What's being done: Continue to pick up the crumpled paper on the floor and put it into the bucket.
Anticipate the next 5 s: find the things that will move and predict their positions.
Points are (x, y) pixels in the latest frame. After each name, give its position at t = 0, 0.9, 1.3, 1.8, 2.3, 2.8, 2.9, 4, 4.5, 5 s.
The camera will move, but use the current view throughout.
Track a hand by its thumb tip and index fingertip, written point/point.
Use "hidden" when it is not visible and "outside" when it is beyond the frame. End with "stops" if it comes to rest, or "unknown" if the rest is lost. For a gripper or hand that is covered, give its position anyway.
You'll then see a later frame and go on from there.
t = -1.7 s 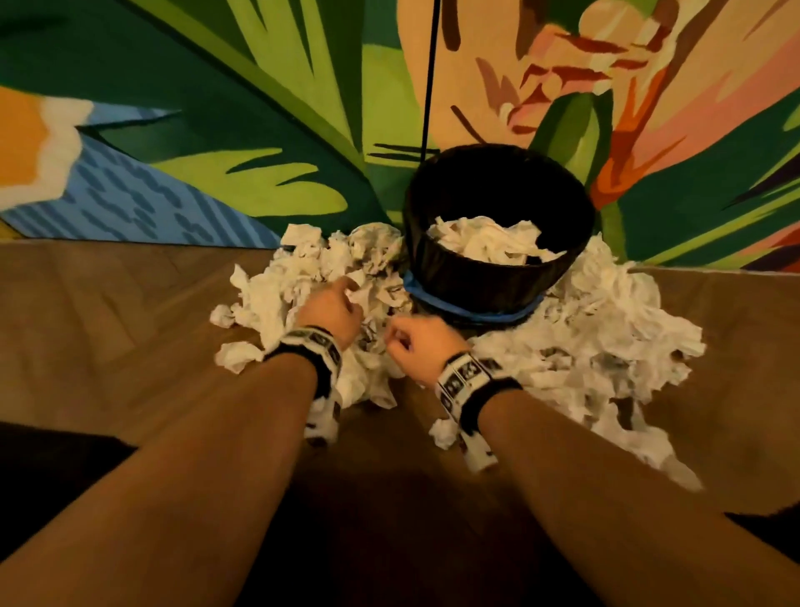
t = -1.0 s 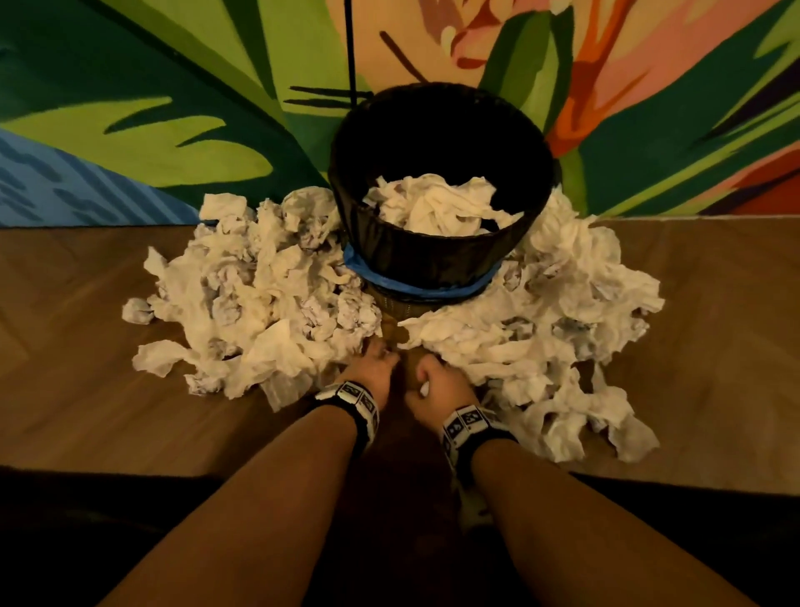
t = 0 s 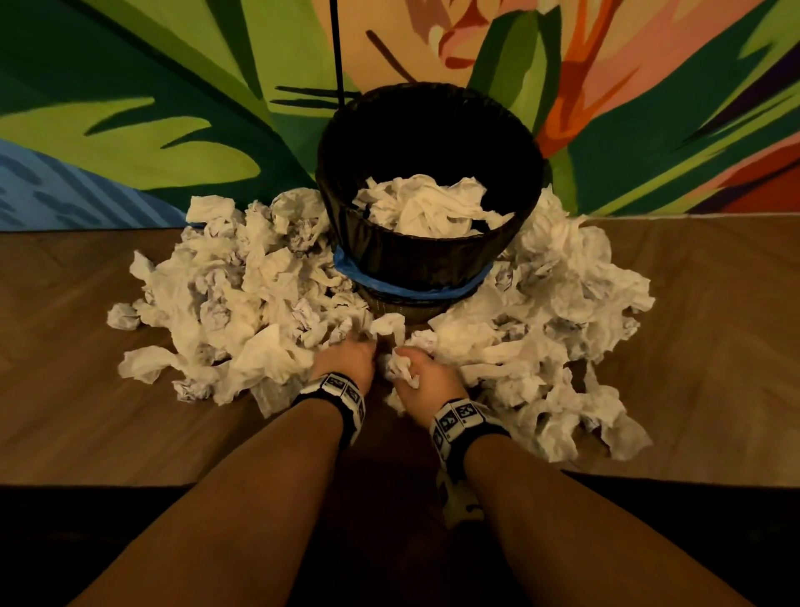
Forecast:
small white paper scrap: (400, 369) (476, 348) (490, 353) (492, 263) (495, 123) hidden hidden hidden hidden hidden
crumpled paper ball: hidden (421, 409) (408, 411) (247, 171) (367, 106) hidden hidden hidden hidden hidden
long twisted paper strip: hidden (395, 352) (395, 352) (395, 352) (395, 352) (395, 352) (395, 352) (401, 362) (420, 377) (430, 352)
left hand: (363, 357)/(370, 342) (440, 438)/(425, 393) (408, 427)/(414, 410) (279, 169)/(249, 162) (392, 113)/(370, 72) (261, 143)/(267, 129) (274, 200)/(277, 186) (384, 370)/(405, 378) (363, 386)/(375, 350) (393, 379)/(382, 374)
right hand: (397, 378)/(394, 351) (446, 341)/(467, 343) (473, 356)/(466, 345) (613, 213)/(587, 252) (483, 139)/(510, 68) (619, 223)/(644, 209) (588, 266)/(598, 264) (402, 384)/(400, 347) (426, 354)/(420, 371) (416, 366)/(416, 349)

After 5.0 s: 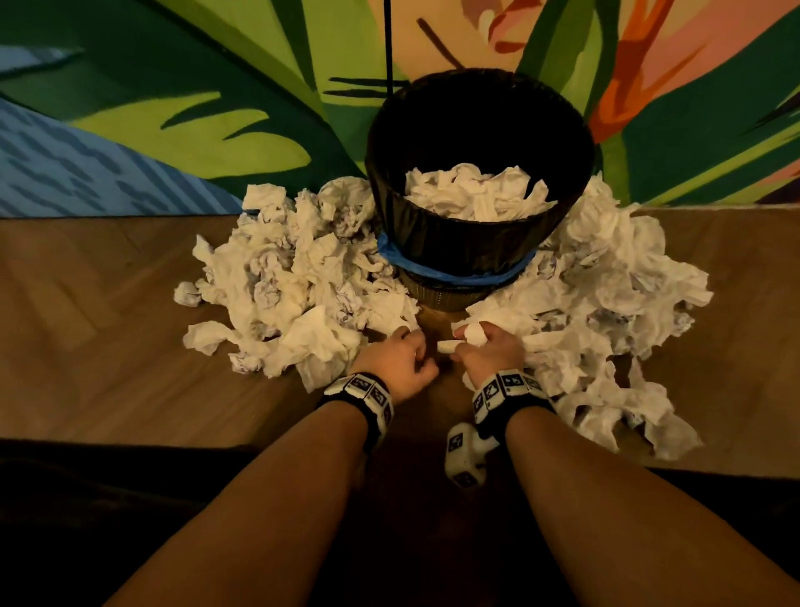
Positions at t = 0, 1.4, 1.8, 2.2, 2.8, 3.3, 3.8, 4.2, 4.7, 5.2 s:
long twisted paper strip: (468, 338) hidden (597, 244) (606, 82) (494, 119) (459, 162) stops
crumpled white tissue: (391, 313) (414, 311) (336, 217) (341, 69) (445, 114) (423, 169) stops
left hand: (431, 361)/(420, 357) (407, 326)/(415, 317) (354, 212)/(353, 217) (322, 37)/(336, 29) (462, 122)/(446, 68) (338, 98)/(368, 88) (330, 295)/(342, 286) (345, 338)/(357, 316) (353, 269)/(349, 263) (308, 227)/(311, 251)
right hand: (454, 351)/(454, 334) (492, 307)/(475, 321) (603, 254)/(590, 233) (636, 78)/(599, 65) (501, 118)/(496, 95) (503, 105)/(483, 94) (373, 300)/(360, 293) (377, 347)/(361, 312) (416, 313)/(411, 311) (436, 318)/(437, 320)

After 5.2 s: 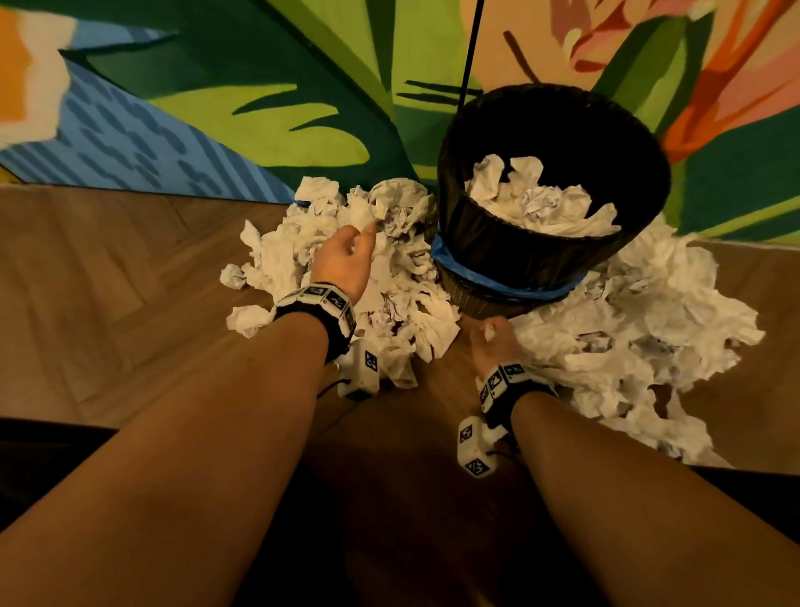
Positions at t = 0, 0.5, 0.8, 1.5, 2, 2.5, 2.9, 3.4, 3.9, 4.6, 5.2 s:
crumpled white tissue: (436, 330) (428, 332) (441, 332) (475, 334) (462, 319) (545, 93) (577, 162) hidden hidden hidden hidden
long crumpled white tissue: hidden (404, 341) (403, 343) (379, 291) (374, 250) (456, 57) (524, 96) hidden hidden hidden hidden
left hand: (370, 224)/(367, 247) (414, 348)/(403, 328) (397, 346)/(397, 342) (388, 298)/(382, 289) (391, 241)/(374, 240) (448, 5)/(441, 57) (494, 79)/(531, 49) (431, 127)/(444, 118) (355, 320)/(361, 300) (370, 316)/(365, 317) (398, 307)/(388, 301)
right hand: (477, 327)/(478, 329) (445, 341)/(429, 334) (449, 335)/(452, 330) (464, 326)/(480, 322) (445, 329)/(448, 319) (506, 79)/(496, 110) (587, 171)/(566, 146) (538, 115)/(531, 91) (404, 388)/(381, 354) (440, 383)/(441, 384) (461, 373)/(445, 356)

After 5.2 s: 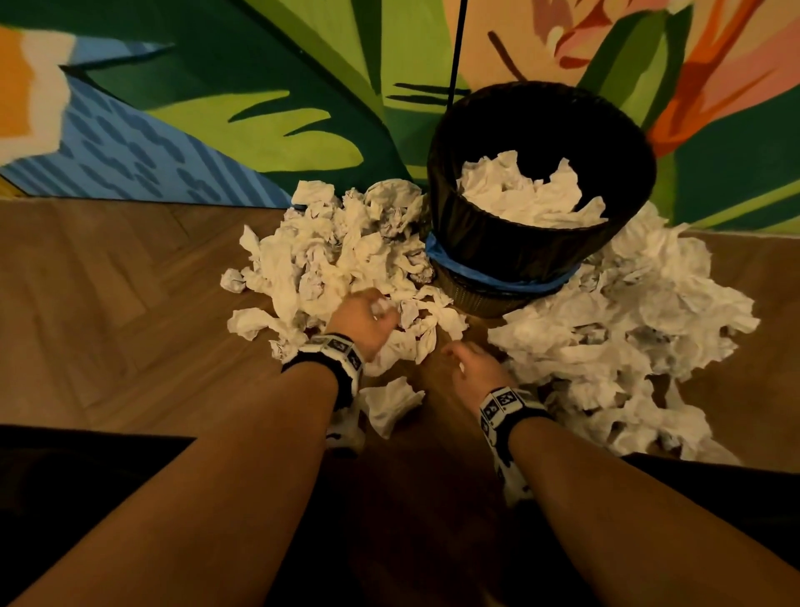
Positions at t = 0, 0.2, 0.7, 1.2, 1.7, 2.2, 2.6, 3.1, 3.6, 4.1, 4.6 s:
folded white tissue wad: (390, 404) (402, 394) (405, 369) (407, 339) (397, 75) (542, 62) hidden hidden hidden hidden hidden
twisted white paper scrap: (424, 338) (424, 338) (434, 350) (460, 336) (470, 170) hidden hidden hidden hidden hidden hidden
wide crumpled white tissue: hidden (364, 349) (364, 349) (364, 349) (364, 349) (364, 349) (364, 349) (364, 349) (373, 341) (354, 331) (369, 337)
thin white paper scrap: hidden hidden (446, 314) (446, 314) (446, 314) (446, 314) (446, 314) (446, 314) (436, 327) (451, 321) (425, 317)
left hand: (394, 305)/(384, 299) (423, 392)/(417, 365) (402, 382)/(395, 377) (395, 298)/(407, 286) (386, 104)/(411, 91) (535, 54)/(528, 81) (409, 73)/(413, 57) (352, 311)/(354, 303) (358, 333)/(361, 330) (328, 276)/(314, 275) (364, 317)/(362, 308)
right hand: (459, 368)/(443, 352) (447, 386)/(419, 357) (443, 375)/(432, 374) (456, 329)/(467, 345) (490, 157)/(450, 144) (563, 121)/(545, 116) (513, 89)/(512, 12) (433, 342)/(423, 329) (454, 350)/(447, 351) (444, 320)/(455, 326) (433, 326)/(414, 312)

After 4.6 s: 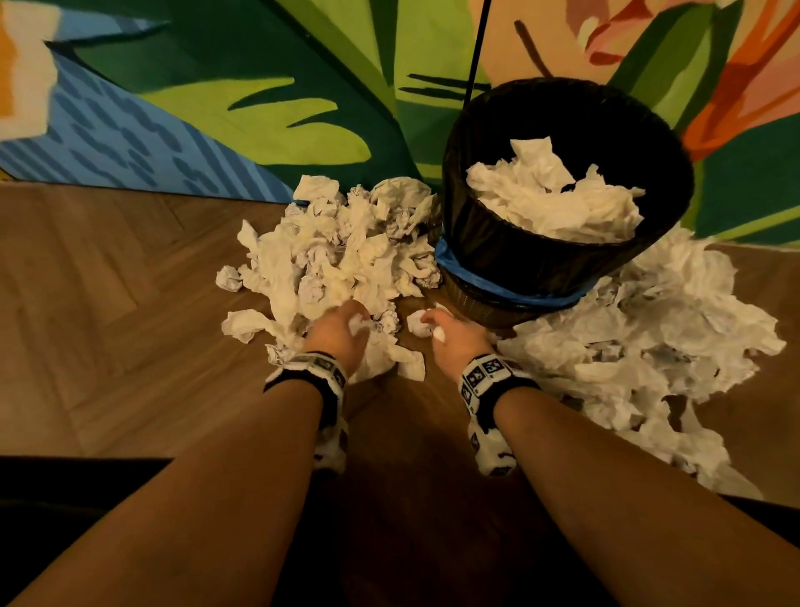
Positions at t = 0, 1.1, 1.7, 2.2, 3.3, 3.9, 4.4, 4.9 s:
wide crumpled white tissue: (372, 350) (383, 354) (456, 272) (570, 142) hidden hidden hidden hidden
thin white paper scrap: (434, 330) (452, 377) (551, 120) (622, 165) hidden hidden hidden hidden
narrow white paper strip: hidden (471, 330) (471, 330) (471, 330) (471, 330) (454, 316) (460, 358) (440, 353)
small crumpled paper ball: hidden hidden hidden hidden hidden (386, 328) (424, 339) (402, 349)
left hand: (366, 325)/(365, 314) (386, 324)/(361, 316) (369, 108)/(393, 129) (527, 157)/(543, 126) (370, 175)/(373, 184) (391, 365)/(393, 322) (407, 361)/(419, 333) (384, 372)/(389, 350)
right hand: (439, 336)/(420, 320) (450, 386)/(445, 368) (458, 105)/(484, 145) (594, 180)/(605, 136) (403, 152)/(393, 135) (463, 366)/(449, 323) (469, 360)/(459, 346) (430, 377)/(431, 377)

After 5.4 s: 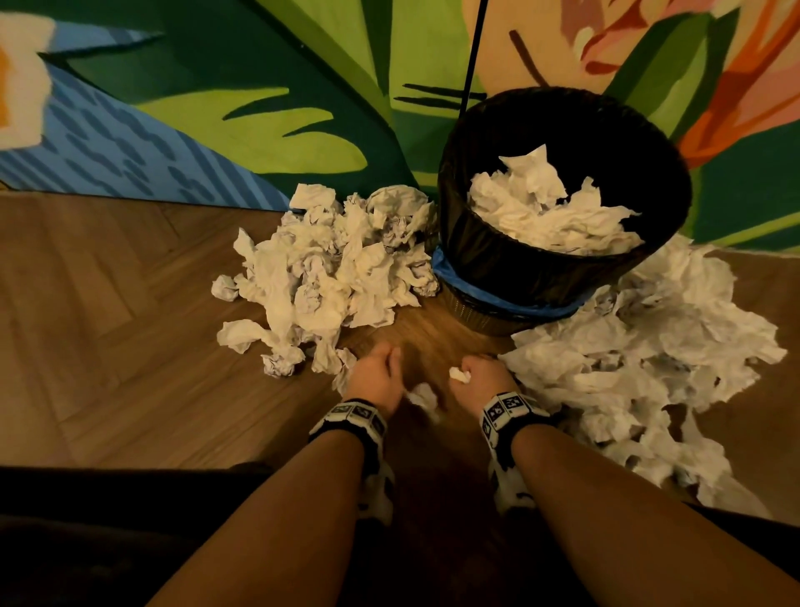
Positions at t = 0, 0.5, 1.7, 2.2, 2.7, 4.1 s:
narrow white paper strip: (460, 374) (457, 381) (622, 109) (603, 205) hidden hidden
small crumpled paper ball: (377, 368) (355, 377) (424, 75) hidden hidden hidden
limp white tissue strip: (328, 353) (328, 353) (328, 353) (328, 353) (328, 353) (425, 392)
left hand: (397, 348)/(400, 353) (354, 372)/(344, 379) (445, 65)/(432, 72) (525, 191)/(519, 194) (518, 141)/(510, 150) (413, 390)/(425, 384)
right hand: (451, 377)/(460, 381) (450, 387)/(462, 385) (647, 68)/(615, 107) (583, 211)/(581, 215) (595, 157)/(577, 177) (410, 352)/(399, 352)

